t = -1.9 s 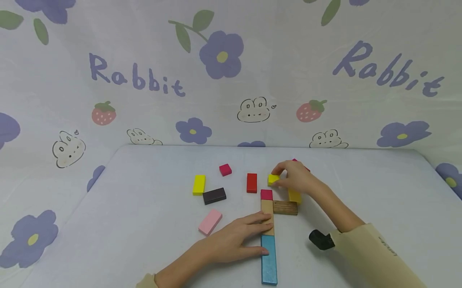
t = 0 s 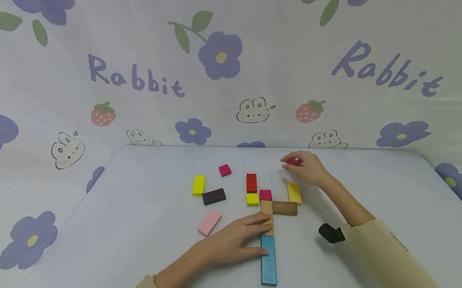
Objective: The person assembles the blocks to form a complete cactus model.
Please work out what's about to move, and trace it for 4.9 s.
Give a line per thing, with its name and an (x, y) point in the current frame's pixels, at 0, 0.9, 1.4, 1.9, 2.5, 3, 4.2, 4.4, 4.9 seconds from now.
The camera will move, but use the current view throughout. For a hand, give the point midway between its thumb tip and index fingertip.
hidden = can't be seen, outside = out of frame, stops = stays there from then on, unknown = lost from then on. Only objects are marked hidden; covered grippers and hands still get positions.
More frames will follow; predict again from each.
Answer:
magenta rectangular block: (297, 164) (297, 169) (294, 170) (293, 171) stops
right hand: (281, 162) (292, 163) (292, 164) (291, 165) (290, 167) (290, 168) (291, 168) (292, 170) (291, 184)

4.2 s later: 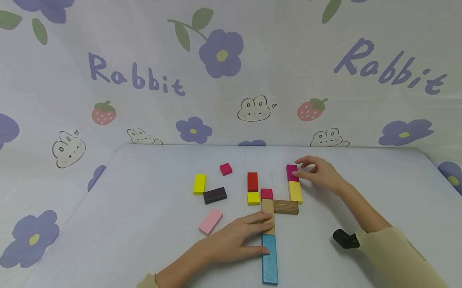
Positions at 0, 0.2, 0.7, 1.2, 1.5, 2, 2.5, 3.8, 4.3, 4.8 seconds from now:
light pink rectangular block: (211, 222) (211, 222) (211, 222) (211, 222) (211, 222) (211, 222) (211, 222) (212, 223) (219, 219) (230, 210)
left hand: (272, 229) (272, 230) (273, 230) (271, 207) (272, 192) (274, 194) (265, 191) (219, 215) (224, 212) (234, 203)
right hand: (292, 167) (293, 169) (292, 183) (290, 190) unknown

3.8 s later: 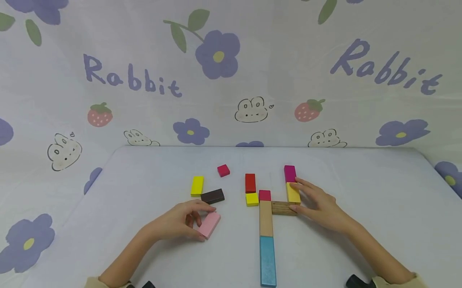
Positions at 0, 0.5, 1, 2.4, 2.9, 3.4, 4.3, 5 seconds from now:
light pink rectangular block: (209, 225) (216, 221) (227, 212) (260, 181) stops
left hand: (217, 217) (222, 213) (232, 205) (263, 177) stops

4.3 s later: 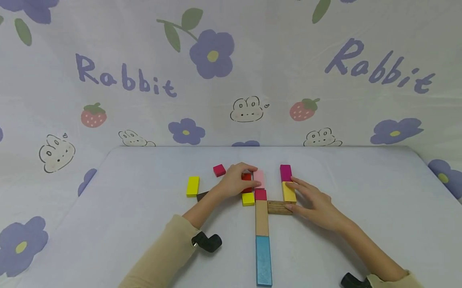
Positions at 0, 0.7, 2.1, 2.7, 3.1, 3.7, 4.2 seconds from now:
dark brown rectangular block: (201, 195) (201, 195) (201, 195) (201, 195) (206, 197) (212, 206) (213, 206)
left hand: (260, 173) (261, 175) (257, 171) (230, 176) (224, 185) (221, 195) (221, 199)

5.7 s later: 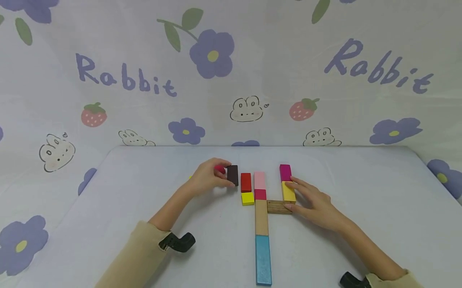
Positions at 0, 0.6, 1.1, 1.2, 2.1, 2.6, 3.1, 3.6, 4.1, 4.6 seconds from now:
dark brown rectangular block: (232, 175) (246, 167) (250, 160) (249, 160) (250, 161) (254, 163) (259, 163) stops
left hand: (236, 171) (248, 164) (252, 158) (252, 157) (252, 157) (255, 158) (259, 160) (259, 160) (258, 159) (253, 163)

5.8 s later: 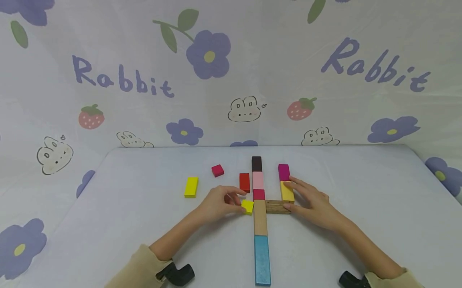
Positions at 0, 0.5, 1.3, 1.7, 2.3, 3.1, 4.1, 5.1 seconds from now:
small yellow square block: (248, 207) (247, 207) (248, 186) (251, 170) (253, 153) (251, 151) (252, 151) (256, 151)
left hand: (248, 197) (247, 201) (248, 182) (251, 168) (253, 153) (251, 149) (251, 150) (254, 151)

